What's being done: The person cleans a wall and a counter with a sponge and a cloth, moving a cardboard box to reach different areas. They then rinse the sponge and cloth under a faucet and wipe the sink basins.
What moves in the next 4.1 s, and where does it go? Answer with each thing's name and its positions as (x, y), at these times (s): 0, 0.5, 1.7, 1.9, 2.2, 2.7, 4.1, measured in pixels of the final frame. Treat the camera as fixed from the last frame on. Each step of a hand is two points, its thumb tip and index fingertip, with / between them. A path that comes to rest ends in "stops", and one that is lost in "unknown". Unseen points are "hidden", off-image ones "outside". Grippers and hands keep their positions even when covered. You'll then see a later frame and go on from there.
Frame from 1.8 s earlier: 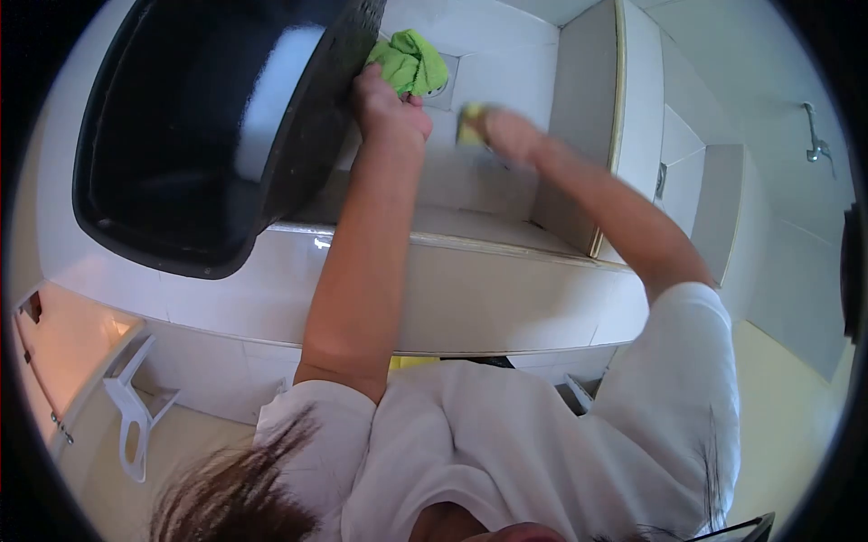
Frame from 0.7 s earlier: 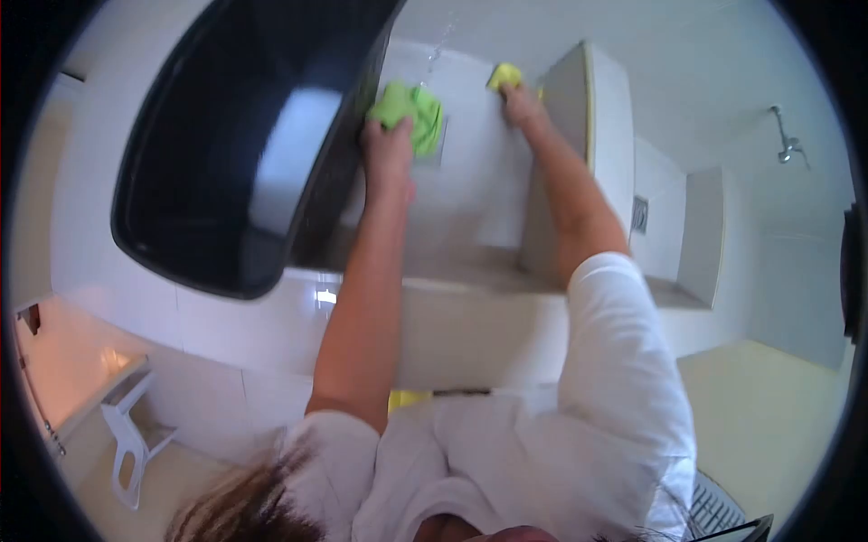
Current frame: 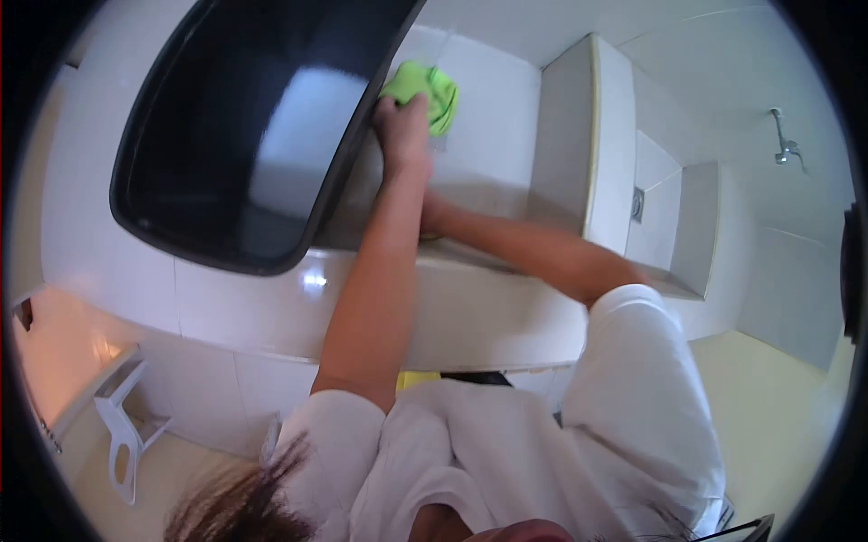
yellow and green sponge: (499, 107) (495, 69) (547, 220) (502, 254) (432, 240) (555, 226) (601, 175)
lime green cloth: (426, 95) (428, 95) (429, 99) (447, 86) (448, 84) (473, 178) (595, 219)
left hand: (422, 92)/(408, 85) (424, 92)/(411, 92) (429, 94)/(422, 88) (448, 85)/(431, 76) (449, 83)/(435, 68) (488, 170)/(482, 159) (603, 230)/(591, 222)
right hand: (401, 215)/(399, 207) (489, 84)/(488, 77) (555, 224)/(560, 223) (473, 250)/(473, 247) (432, 247)/(434, 241) (574, 221)/(562, 215) (601, 188)/(595, 180)

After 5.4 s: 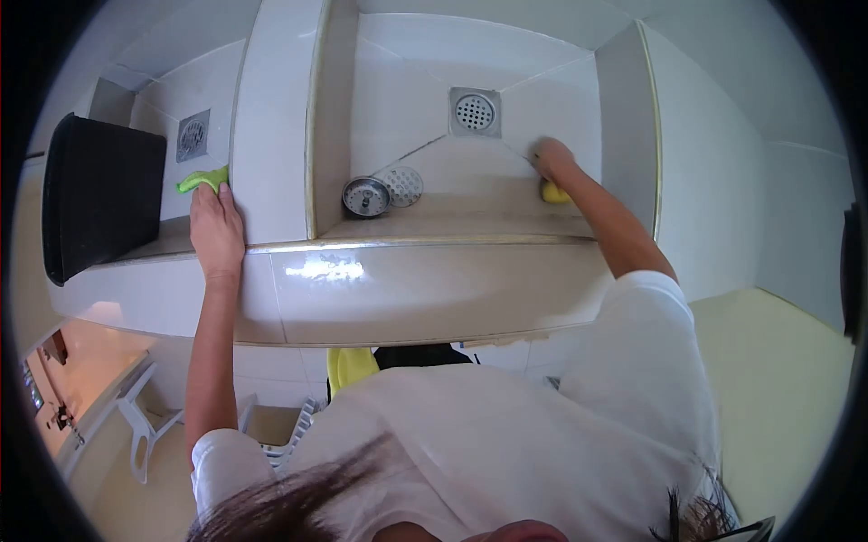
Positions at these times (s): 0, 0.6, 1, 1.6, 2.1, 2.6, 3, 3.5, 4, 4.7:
yellow and green sponge: (553, 187) (575, 178) (418, 76) (427, 140) (263, 20) (108, 82) (144, 78) (156, 69) (165, 88) (196, 111)
lime green cloth: (205, 179) (204, 180) (203, 181) (197, 184) (192, 189) (156, 169) (156, 153) (150, 151) (149, 152) (144, 71)
left hand: (223, 182)/(218, 192) (221, 183)/(216, 191) (221, 184)/(216, 192) (217, 187)/(210, 192) (209, 194)/(209, 199) (143, 152)/(159, 147) (141, 141)/(154, 135) (136, 142)/(147, 137) (135, 141)/(146, 137) (134, 74)/(130, 74)
right hand: (543, 165)/(541, 155) (556, 138)/(568, 143) (406, 77)/(411, 63) (426, 134)/(408, 126) (290, 1)/(252, 4) (119, 53)/(110, 64) (144, 52)/(139, 65) (149, 60)/(152, 60) (155, 74)/(158, 85) (145, 45)/(145, 47)

